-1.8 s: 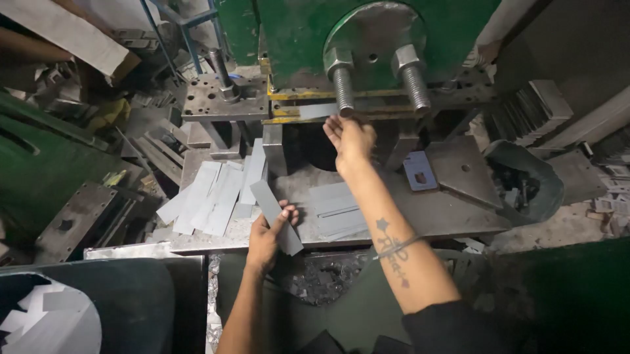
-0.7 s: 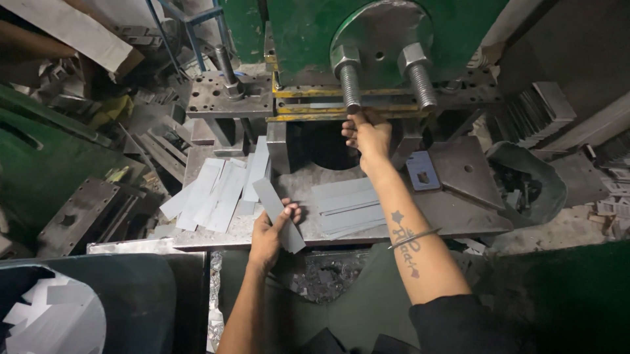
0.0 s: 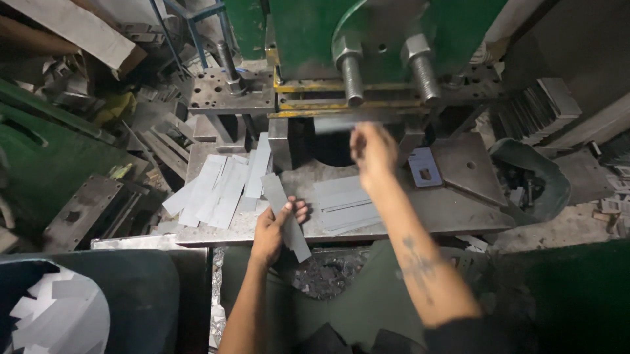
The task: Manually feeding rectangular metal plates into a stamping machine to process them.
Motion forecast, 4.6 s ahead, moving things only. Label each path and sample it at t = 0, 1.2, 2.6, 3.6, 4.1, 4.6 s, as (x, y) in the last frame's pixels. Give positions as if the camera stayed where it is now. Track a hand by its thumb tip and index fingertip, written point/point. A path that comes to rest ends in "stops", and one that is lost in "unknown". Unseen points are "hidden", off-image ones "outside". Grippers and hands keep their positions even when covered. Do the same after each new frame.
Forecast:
grey rectangular metal plate: (354, 122) (355, 185) hidden hidden hidden hidden
grey rectangular metal plate: hidden (314, 200) (353, 100) (367, 204) (361, 194) hidden
grey rectangular metal plate: (286, 217) (306, 204) (295, 211) (298, 211) stops
left hand: (288, 203)/(292, 197) (319, 208)/(320, 201) (305, 209)/(309, 215) (298, 206)/(300, 207) (315, 212)/(309, 210) (311, 210)/(308, 213)
right hand: (361, 124)/(359, 133) (348, 192)/(346, 194) (360, 108)/(367, 109) (364, 208)/(368, 209) (318, 208)/(321, 204) (326, 201)/(326, 199)

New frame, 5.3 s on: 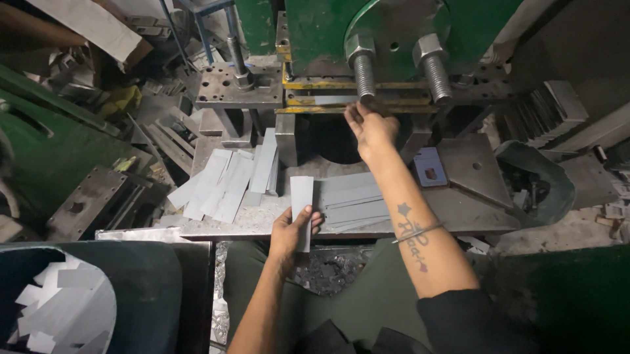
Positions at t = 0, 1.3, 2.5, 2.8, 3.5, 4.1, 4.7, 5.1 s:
grey rectangular metal plate: (354, 100) (356, 108) (364, 189) hidden hidden hidden hidden hidden
grey rectangular metal plate: hidden hidden (323, 203) (359, 106) (352, 96) (356, 109) (360, 122) (360, 207)
left hand: (309, 206)/(308, 208) (306, 206)/(306, 209) (306, 206)/(310, 207) (298, 202)/(309, 206) (296, 203)/(307, 206) (300, 206)/(307, 204) (304, 207)/(308, 205) (310, 206)/(311, 208)
right hand: (360, 103)/(365, 103) (367, 110)/(374, 115) (328, 199)/(329, 197) (366, 115)/(374, 119) (364, 100)/(372, 104) (368, 107)/(375, 107) (371, 128)/(370, 128) (366, 208)/(367, 211)

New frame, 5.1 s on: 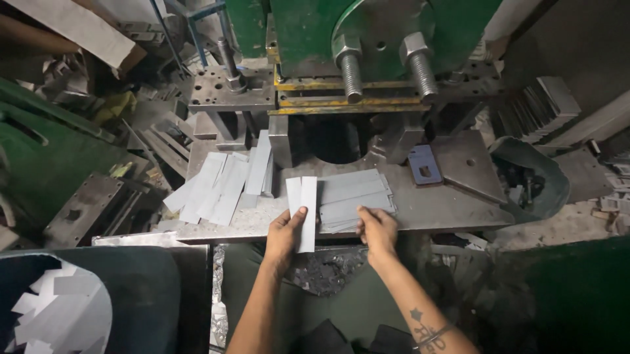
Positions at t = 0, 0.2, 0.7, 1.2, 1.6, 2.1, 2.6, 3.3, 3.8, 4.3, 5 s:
grey rectangular metal plate: (308, 213) (314, 215) (352, 109) (353, 100) (352, 102) (357, 148) (362, 197) hidden hidden hidden hidden
grey rectangular metal plate: (295, 211) (300, 213) (296, 216) (299, 217) (298, 218) (299, 219) (299, 217) (342, 153) (352, 102) (354, 103) (357, 160)
left hand: (304, 209)/(305, 211) (310, 210)/(309, 212) (291, 203)/(305, 209) (293, 204)/(307, 211) (292, 205)/(307, 211) (293, 206)/(307, 212) (294, 205)/(307, 213) (275, 193)/(304, 205) (286, 199)/(301, 208) stops
right hand: (360, 209)/(361, 213) (327, 205)/(330, 207) (360, 115)/(361, 118) (365, 108)/(367, 111) (364, 109)/(373, 111) (367, 104)/(376, 104) (366, 201)/(365, 205) (355, 148)/(360, 158) (361, 111)/(360, 114) (363, 106)/(366, 110) (365, 104)/(372, 106)

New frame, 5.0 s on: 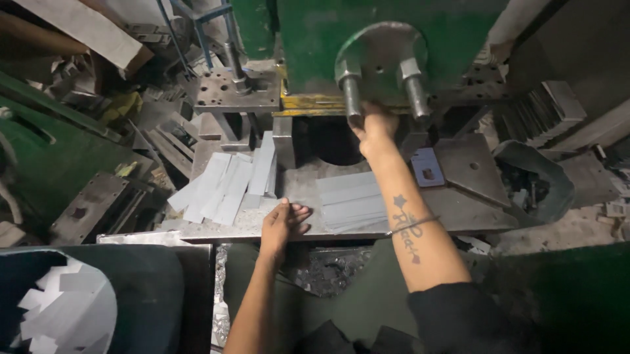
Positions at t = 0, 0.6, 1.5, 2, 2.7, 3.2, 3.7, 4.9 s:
grey rectangular metal plate: (358, 157) (359, 206) hidden hidden hidden hidden hidden hidden
loose pile of grey metal plates: (351, 203) (351, 203) (369, 228) (400, 255) outside hidden hidden hidden
stack of grey metal plates: (264, 164) (264, 164) (264, 164) (264, 164) hidden hidden hidden (241, 145)
right hand: (367, 101)/(374, 104) (362, 204)/(363, 214) (369, 239)/(355, 210) (401, 258)/(397, 242) outside outside (394, 308)/(416, 285) (345, 305)/(349, 290)

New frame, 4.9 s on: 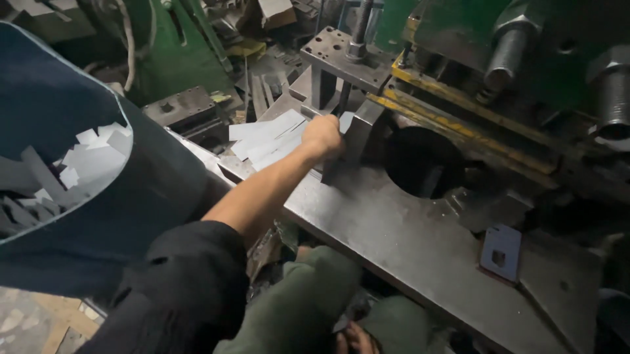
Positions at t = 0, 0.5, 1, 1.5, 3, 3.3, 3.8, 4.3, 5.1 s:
stack of grey metal plates: (337, 145) (322, 151) (335, 236) (405, 194) (409, 178) (381, 178) (381, 177) (377, 178) (371, 190)
grey rectangular metal plate: hidden hidden hidden hidden hidden hidden (396, 208) (487, 130) (473, 129)
left hand: (332, 144)/(332, 138) (319, 163)/(321, 160) (341, 259)/(348, 257) (386, 253)/(393, 220) (392, 237)/(394, 218) (386, 214)/(391, 218) (389, 220)/(383, 211) (380, 207)/(381, 208) (374, 205)/(380, 206)
right hand: (340, 337)/(351, 325) (343, 335)/(352, 325) (368, 327)/(370, 318) (393, 217)/(431, 181) (394, 185)/(394, 192) (420, 183)/(437, 185) (399, 218)/(402, 217) (482, 142)/(490, 151) (481, 137)/(479, 145)

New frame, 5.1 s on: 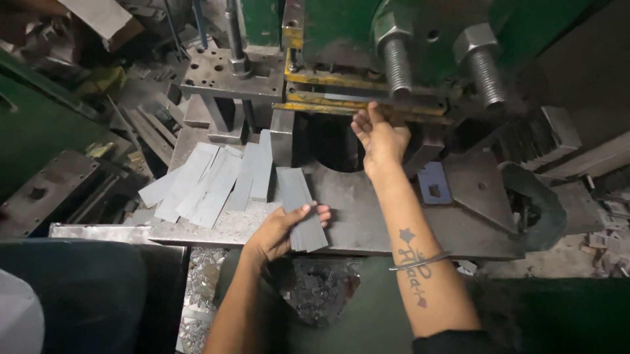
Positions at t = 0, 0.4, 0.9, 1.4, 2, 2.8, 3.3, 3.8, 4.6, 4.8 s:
stack of grey metal plates: (300, 209) (300, 209) (299, 212) (297, 215) (299, 216) (287, 218) (284, 217) (284, 218) (285, 222) (285, 223)
grey rectangular metal plate: (364, 99) (362, 95) (371, 99) (368, 101) (367, 102) (367, 167) (367, 206) stops
grey rectangular metal plate: hidden hidden hidden hidden hidden hidden (297, 221) (340, 181) (367, 103) (365, 102)
left hand: (309, 206)/(315, 201) (314, 210)/(311, 197) (318, 222)/(309, 216) (316, 225)/(305, 218) (318, 226)/(305, 222) (303, 228)/(288, 221) (303, 229)/(289, 218) (308, 229)/(293, 222) (315, 230)/(296, 223) (315, 229)/(296, 224)
right hand: (374, 102)/(375, 109) (369, 100)/(372, 106) (375, 106)/(380, 111) (374, 109)/(382, 112) (371, 107)/(378, 111) (378, 106)/(385, 106) (368, 207)/(369, 215) (338, 184)/(341, 187) (375, 105)/(376, 109) (372, 103)/(374, 109)

